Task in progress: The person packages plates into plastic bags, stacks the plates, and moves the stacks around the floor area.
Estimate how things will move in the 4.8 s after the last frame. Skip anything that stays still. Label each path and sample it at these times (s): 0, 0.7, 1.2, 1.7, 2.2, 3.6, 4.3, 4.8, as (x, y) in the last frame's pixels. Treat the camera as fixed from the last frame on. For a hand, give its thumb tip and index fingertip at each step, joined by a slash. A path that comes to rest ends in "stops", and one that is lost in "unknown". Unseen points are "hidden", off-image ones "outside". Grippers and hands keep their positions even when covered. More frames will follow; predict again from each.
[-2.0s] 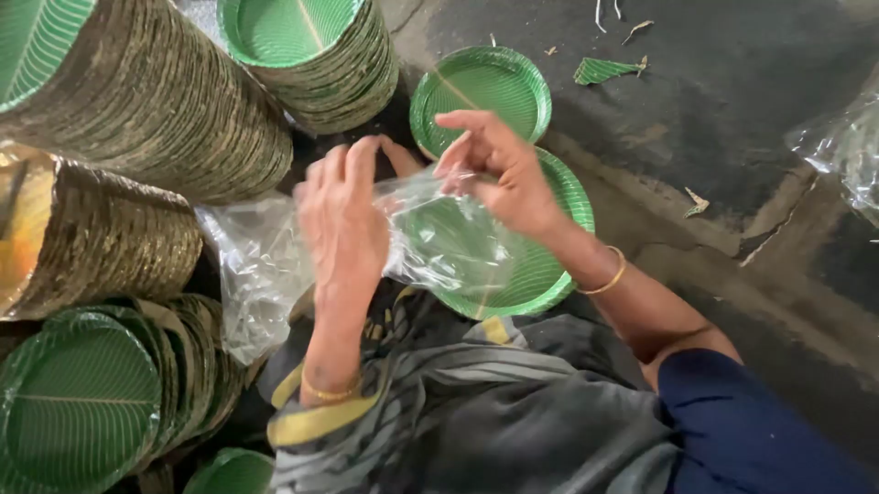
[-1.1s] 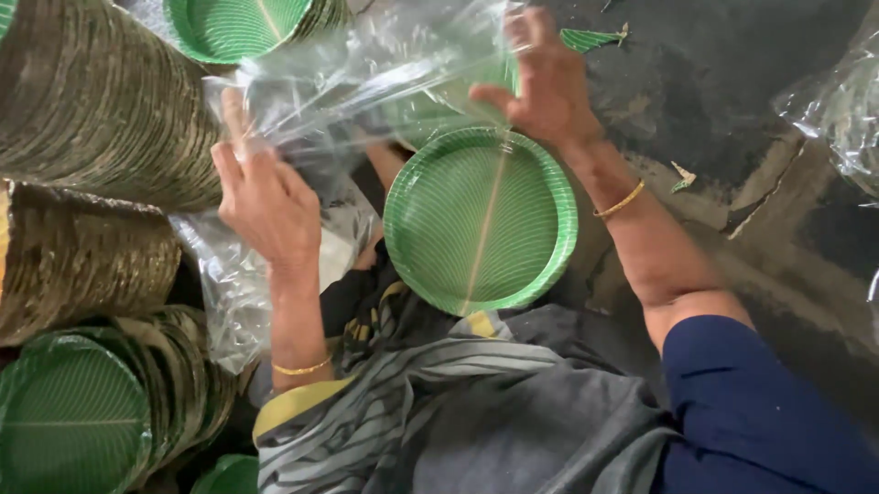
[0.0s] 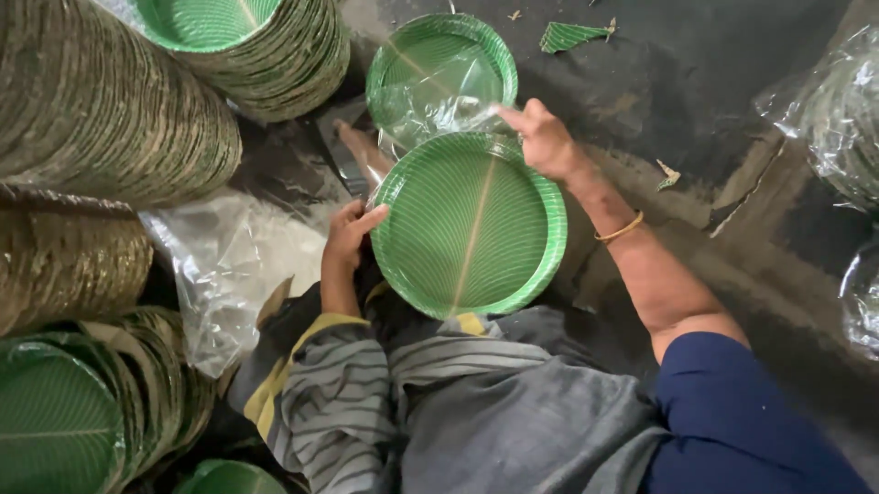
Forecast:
clear plastic bag: (433, 130) (467, 223) (488, 183) (500, 170) hidden hidden hidden hidden
stack of green paper plates: (468, 226) (468, 226) (485, 173) (506, 177) hidden hidden hidden hidden
green paper plate: (209, 7) (209, 7) (209, 7) hidden hidden outside (411, 197) (376, 229)
left hand: (382, 207)/(383, 207) (444, 345)/(431, 341) (399, 242)/(387, 248) (389, 314)/(393, 307) unknown
right hand: (525, 137)/(493, 113) (581, 212)/(583, 209) (646, 156)/(644, 154) (619, 182)/(608, 169) outside (468, 257)/(462, 254) (491, 207)/(455, 187) (465, 220)/(443, 172)

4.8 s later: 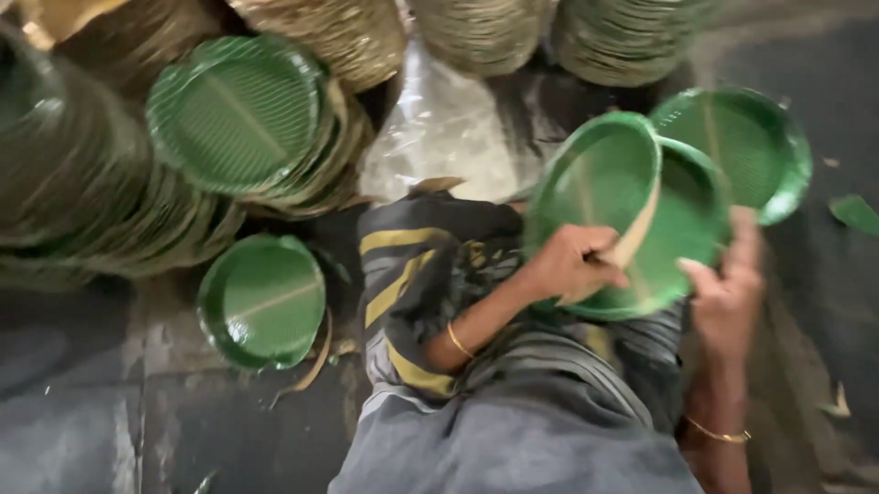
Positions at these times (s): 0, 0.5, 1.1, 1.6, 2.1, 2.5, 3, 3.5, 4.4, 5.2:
green paper plate: (593, 199) (609, 254) hidden hidden hidden hidden hidden hidden hidden hidden
green paper plate: (666, 233) (633, 243) (605, 252) hidden hidden hidden hidden hidden hidden hidden
dark green leaf-pattern plates: (236, 114) (236, 114) (254, 88) (626, 242) (620, 249) (623, 239) (627, 225) (643, 242) (615, 246) (562, 310)
small bunch of green paper plates: hidden hidden hidden hidden hidden hidden hidden hidden outside (662, 230)
left hand: (620, 279)/(594, 264) (350, 177)/(350, 157) (256, 145)/(259, 146) (612, 335)/(614, 329) (657, 311)/(668, 251) (679, 298)/(682, 236) (679, 311)/(701, 249) (676, 292)/(679, 224) (679, 28)/(678, 15) (727, 242)/(719, 223)

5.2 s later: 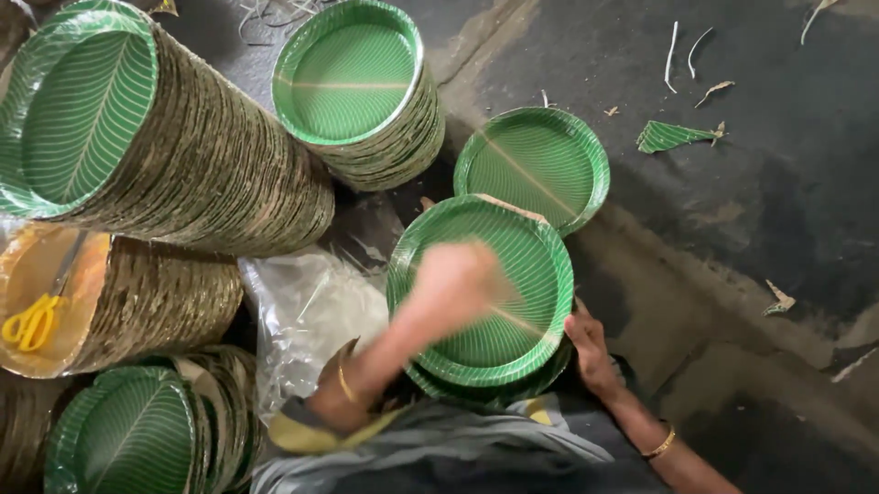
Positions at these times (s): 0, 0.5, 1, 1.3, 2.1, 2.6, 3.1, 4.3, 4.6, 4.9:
dark green leaf-pattern plates: (488, 387) (539, 388) (552, 390) (547, 381) (431, 450) (384, 379) (369, 378) stops
small bunch of green paper plates: (479, 288) (479, 296) (481, 302) (477, 296) (426, 358) (375, 420) (361, 426) (357, 427) (348, 434) (355, 430)
stack of green paper plates: (346, 73) (340, 74) (339, 80) (322, 57) (421, 408) outside outside outside outside outside
left hand: (504, 286)/(488, 275) (357, 108)/(352, 84) (384, 150)/(378, 143) (329, 91)/(319, 89) (517, 452)/(506, 414) (394, 452)/(388, 428) outside outside/(297, 491) outside/(298, 489) (382, 482)/(368, 456)
right hand: (571, 319)/(553, 331) (562, 343)/(553, 339) (566, 349)/(552, 340) (563, 341)/(551, 331) (547, 361)/(541, 354) (381, 476)/(401, 402) outside/(380, 399) (392, 466)/(384, 406) (373, 448)/(367, 401) (377, 447)/(370, 406)

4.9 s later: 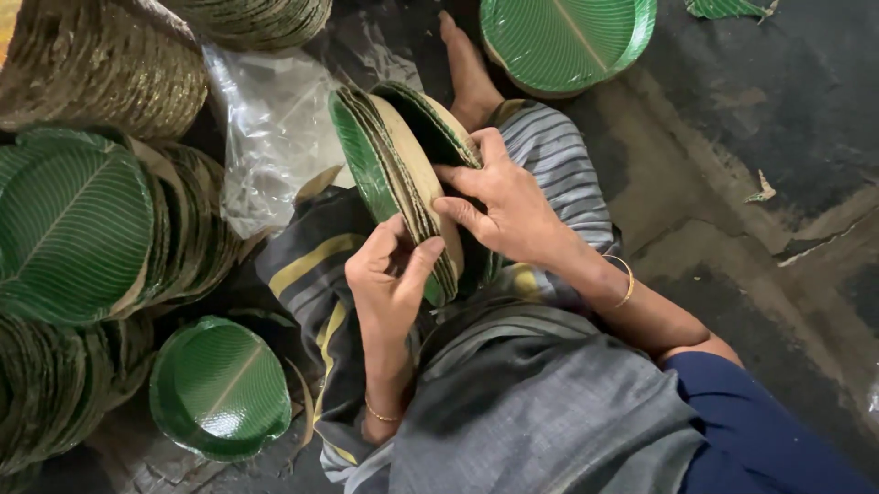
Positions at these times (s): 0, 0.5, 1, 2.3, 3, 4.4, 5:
dark green leaf-pattern plates: (433, 137) (453, 131) (483, 184) hidden hidden hidden hidden
stack of green paper plates: (387, 195) (287, 235) (419, 180) (592, 148) (577, 162) (600, 154) (565, 174)
left hand: (436, 242)/(423, 217) (271, 292)/(243, 260) (450, 251)/(405, 186) (504, 157)/(485, 150) (492, 149)/(475, 158) (531, 147)/(518, 161) (499, 130)/(487, 143)
right hand: (437, 207)/(429, 171) (452, 214)/(448, 163) (503, 199)/(495, 115) (543, 157)/(597, 93) (516, 200)/(532, 126) (531, 195)/(545, 125) (501, 216)/(514, 139)

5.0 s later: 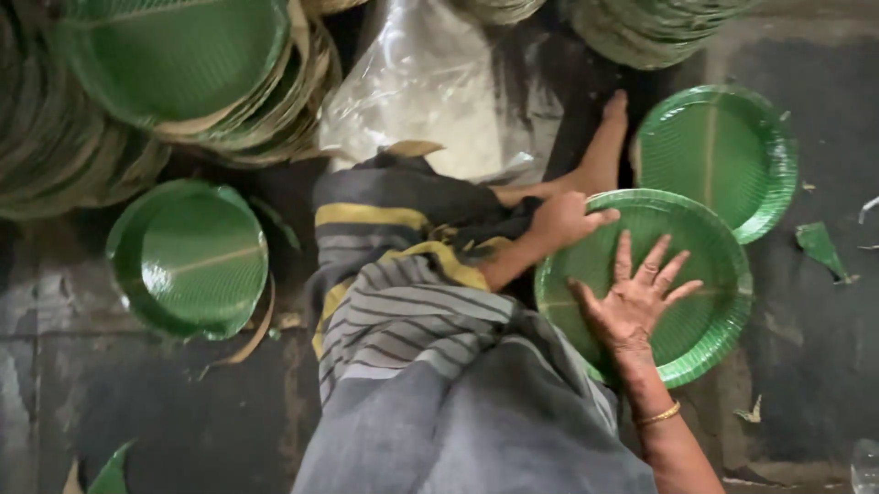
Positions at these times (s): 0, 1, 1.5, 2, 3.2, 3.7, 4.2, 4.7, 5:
stack of green paper plates: (644, 288) (655, 290) (673, 307) stops
clear plastic bag: hidden (510, 59) (620, 230) (632, 260) (648, 277) (638, 240) (676, 302) (664, 233) (850, 121)
left hand: (616, 212)/(591, 213) (468, 9)/(475, 1) (678, 300)/(705, 284) (639, 324)/(662, 297) (641, 298)/(632, 301) (721, 272)/(735, 228) (581, 273)/(633, 263) (535, 206)/(561, 172) (609, 153)/(637, 133)
right hand: (572, 279)/(632, 230) (580, 271)/(644, 228) (756, 317)/(713, 282) (718, 304)/(707, 300) (665, 297)/(656, 298) (726, 325)/(795, 280) (729, 298)/(720, 270) (735, 263)/(785, 250) (840, 255)/outside

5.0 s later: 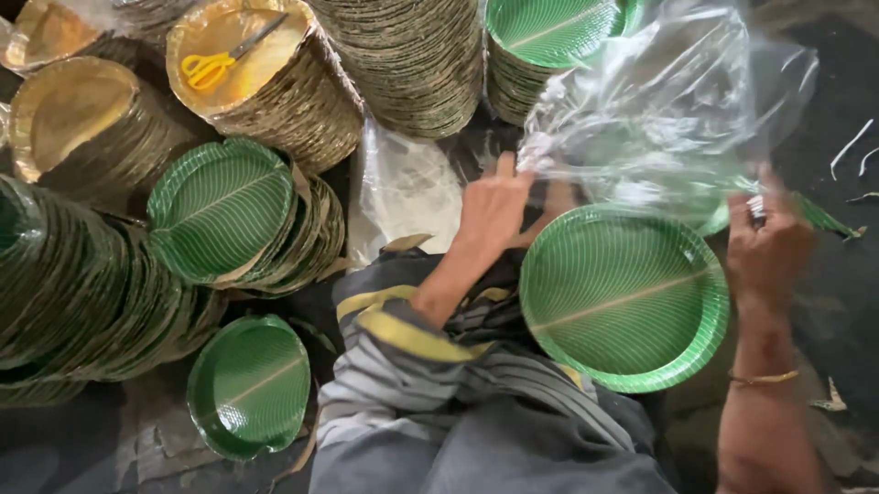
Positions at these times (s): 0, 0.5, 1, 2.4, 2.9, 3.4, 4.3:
stack of green paper plates: (624, 298) (624, 298) (624, 298) hidden outside hidden hidden
clear plastic bag: (666, 110) (620, 185) (596, 201) hidden outside hidden hidden
green paper plate: (560, 16) (560, 16) (560, 16) (560, 16) (560, 16) (560, 16) (561, 41)
left hand: (520, 190)/(532, 169) (529, 215)/(542, 186) (519, 227)/(522, 232) unknown
right hand: (733, 200)/(763, 172) (690, 248)/(695, 220) (705, 261)/(694, 244) (741, 362)/(765, 356) outside outside (594, 330)/(576, 327)

